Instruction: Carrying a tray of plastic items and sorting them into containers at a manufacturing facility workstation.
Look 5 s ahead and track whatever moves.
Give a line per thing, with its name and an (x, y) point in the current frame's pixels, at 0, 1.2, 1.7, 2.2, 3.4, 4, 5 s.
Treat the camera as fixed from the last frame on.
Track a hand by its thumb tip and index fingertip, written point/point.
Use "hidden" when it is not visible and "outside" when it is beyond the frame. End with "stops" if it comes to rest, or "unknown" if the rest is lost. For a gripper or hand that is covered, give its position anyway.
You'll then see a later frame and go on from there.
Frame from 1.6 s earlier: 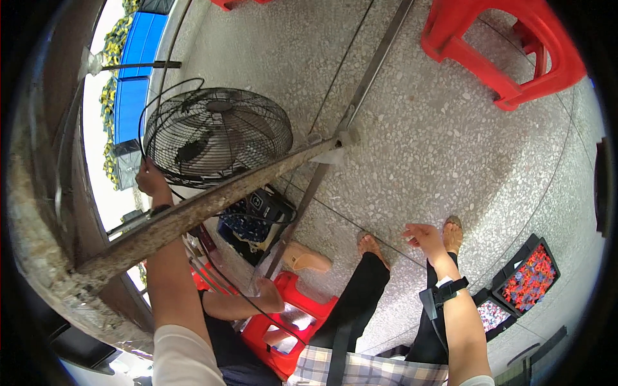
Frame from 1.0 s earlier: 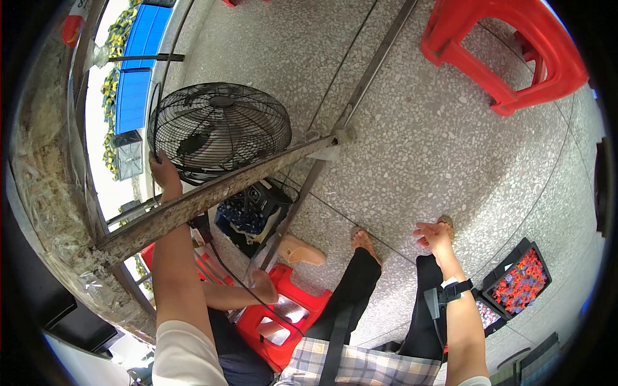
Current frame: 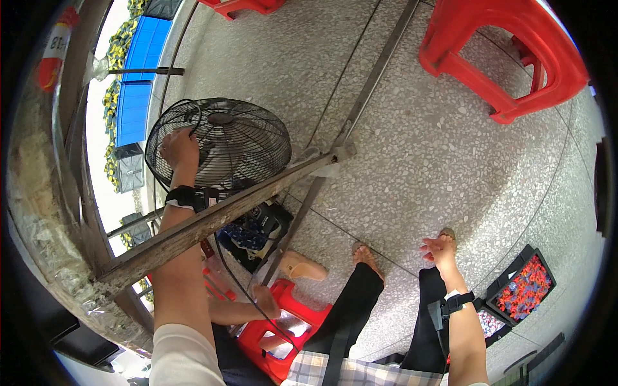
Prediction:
left hand: (191, 136)/(188, 131) (197, 141)/(183, 137) (214, 243)/(206, 239) (311, 301)/(324, 307) outside unknown
right hand: (430, 242)/(424, 241) (439, 243)/(435, 246) (437, 252)/(431, 252) (473, 298)/(472, 292) unknown

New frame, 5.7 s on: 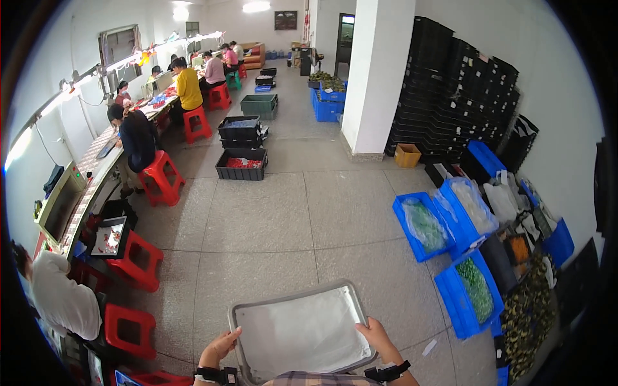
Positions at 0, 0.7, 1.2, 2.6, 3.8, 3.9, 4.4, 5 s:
metal tray with white liner: (301, 331) (311, 161) (312, 104) (286, 71) (264, 61) (259, 59) (243, 62) (227, 64)
left hand: (242, 327)/(240, 334) (281, 167)/(279, 177) (292, 109)/(291, 115) (277, 74)/(276, 76) (261, 63)/(261, 65) (256, 62)/(256, 63) (241, 62)/(241, 64) (225, 66)/(224, 68)
right hand: (357, 325)/(361, 326) (343, 158)/(345, 162) (333, 99)/(334, 105) (297, 68)/(297, 69) (270, 58)/(270, 60) (265, 55)/(264, 58) (245, 60)/(246, 62) (230, 60)/(229, 62)

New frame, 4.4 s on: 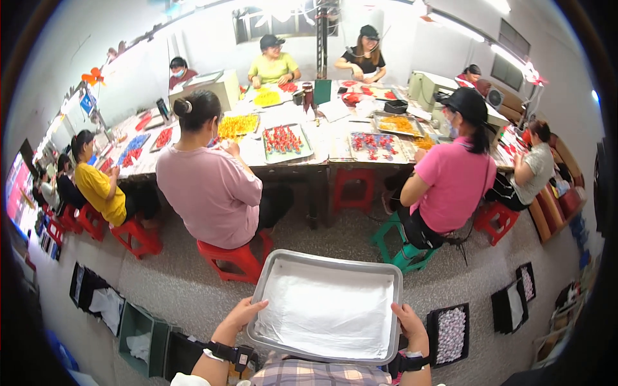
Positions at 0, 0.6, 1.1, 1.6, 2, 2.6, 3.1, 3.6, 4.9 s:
metal tray with white liner: (326, 307) (340, 201) (339, 195) (335, 180) (416, 224) (501, 271) (521, 242) (500, 210) (480, 215)
left hand: (266, 302)/(268, 304) (291, 204)/(292, 210) (291, 203)/(292, 209) (281, 182)/(280, 184) (376, 191)/(375, 186) (488, 245)/(492, 239) (508, 229)/(507, 220) (498, 217)/(490, 215) (484, 227)/(477, 232)
right hand: (392, 306)/(391, 308) (383, 198)/(382, 201) (373, 181)/(374, 188) (389, 185)/(383, 191) (448, 264)/(442, 269) (516, 296)/(512, 299) (533, 252)/(531, 252) (511, 198)/(508, 195) (493, 180)/(490, 178)

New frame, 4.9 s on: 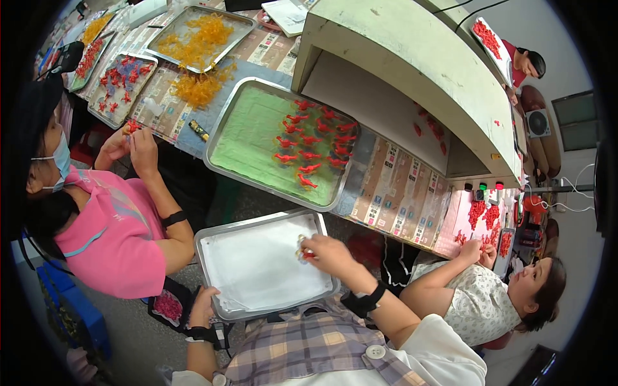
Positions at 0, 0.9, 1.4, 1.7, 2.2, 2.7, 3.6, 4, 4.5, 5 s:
metal tray with white liner: (267, 263) (286, 266) (293, 266) (291, 261) (287, 258) (284, 254) stops
red plastic toy figure: (305, 251) (316, 234) (326, 238) (322, 232) (318, 228) (315, 226) (309, 223) hidden hidden hidden
small bunch of red plastic toy figures: hidden (324, 253) (330, 264) (333, 254) (330, 250) (327, 247) (322, 243) hidden hidden hidden
small bunch of red plastic toy figures: (345, 133) (345, 133) (339, 127) (337, 188) (277, 288) (272, 281) (269, 280) (268, 280) stops
small bunch of red plastic toy figures: (308, 177) (308, 177) (308, 177) (308, 177) (305, 174) (291, 232) hidden hidden hidden hidden
small bunch of red plastic toy figures: hidden hidden hidden hidden hidden (305, 147) (281, 154) (281, 228) (281, 255) hidden
left hand: (216, 292)/(218, 282) (232, 282)/(233, 271) (236, 278)/(235, 267) (236, 275)/(235, 265) (233, 273)/(232, 262) (229, 270)/(230, 259) stops
right hand: (307, 257)/(305, 249) (324, 260)/(323, 248) (347, 136)/(342, 121) (339, 199)/(335, 186) (310, 177)/(307, 169) (307, 246)/(299, 236) (283, 162)/(282, 145) (282, 232)/(278, 221) (291, 141)/(286, 138) (318, 125)/(320, 111)

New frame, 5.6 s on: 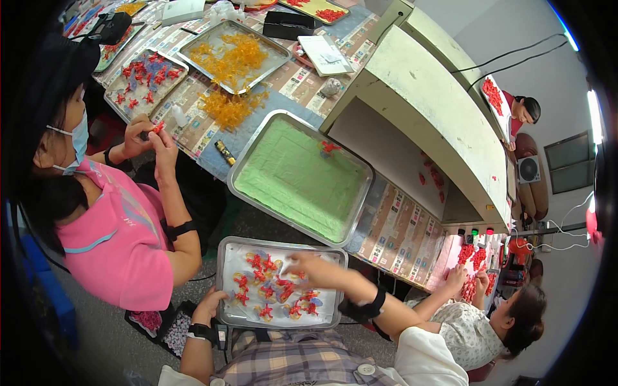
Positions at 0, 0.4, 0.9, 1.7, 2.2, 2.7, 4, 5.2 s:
metal tray with white liner: (281, 284) (279, 285) (277, 286) (280, 288) (276, 297) (243, 328) (119, 310) (57, 157)
left hand: (228, 296)/(229, 285) (227, 300)/(227, 290) (225, 304)/(226, 293) (227, 303)/(231, 293) (230, 321)/(232, 310) (221, 367)/(218, 354) (145, 365)/(140, 351) (37, 204)/(42, 195)
right hand: (295, 283)/(286, 272) (335, 147)/(333, 140) (344, 144)/(340, 134) (338, 169)/(337, 162) (288, 306)/(286, 298) (251, 342)/(248, 336) (125, 337)/(109, 317) (34, 174)/(37, 150)

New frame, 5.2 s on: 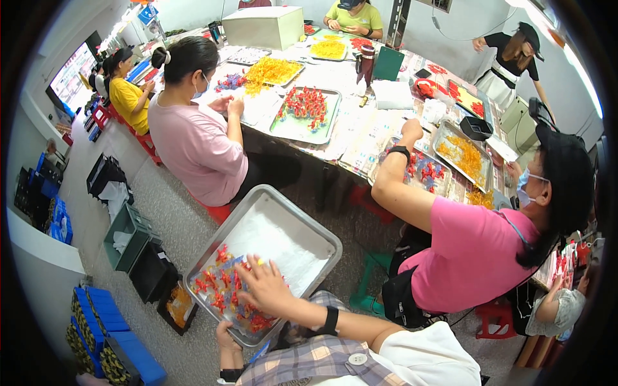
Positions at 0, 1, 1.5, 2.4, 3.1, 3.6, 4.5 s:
metal tray with white liner: (263, 263) (274, 205) (286, 203) (281, 199) (295, 198) (296, 188) (293, 189)
red plastic toy figure: (314, 124) (314, 124) (314, 124) (314, 124) (318, 122) (308, 184) (305, 185)
small bunch of red plastic toy figures: hidden hidden hidden hidden (316, 108) (315, 115) (324, 193)
left hand: (229, 322)/(232, 308) (223, 234)/(232, 227) (229, 222)/(241, 223) (237, 219)/(246, 222) (249, 219)/(259, 225) (254, 208)/(263, 215) (252, 207)/(260, 214)
right hand: (240, 294)/(239, 263) (264, 189)/(272, 172) (259, 207)/(271, 190) (323, 125)/(325, 117) (317, 129)/(321, 126) (316, 118)/(317, 110) (323, 135)/(323, 134)

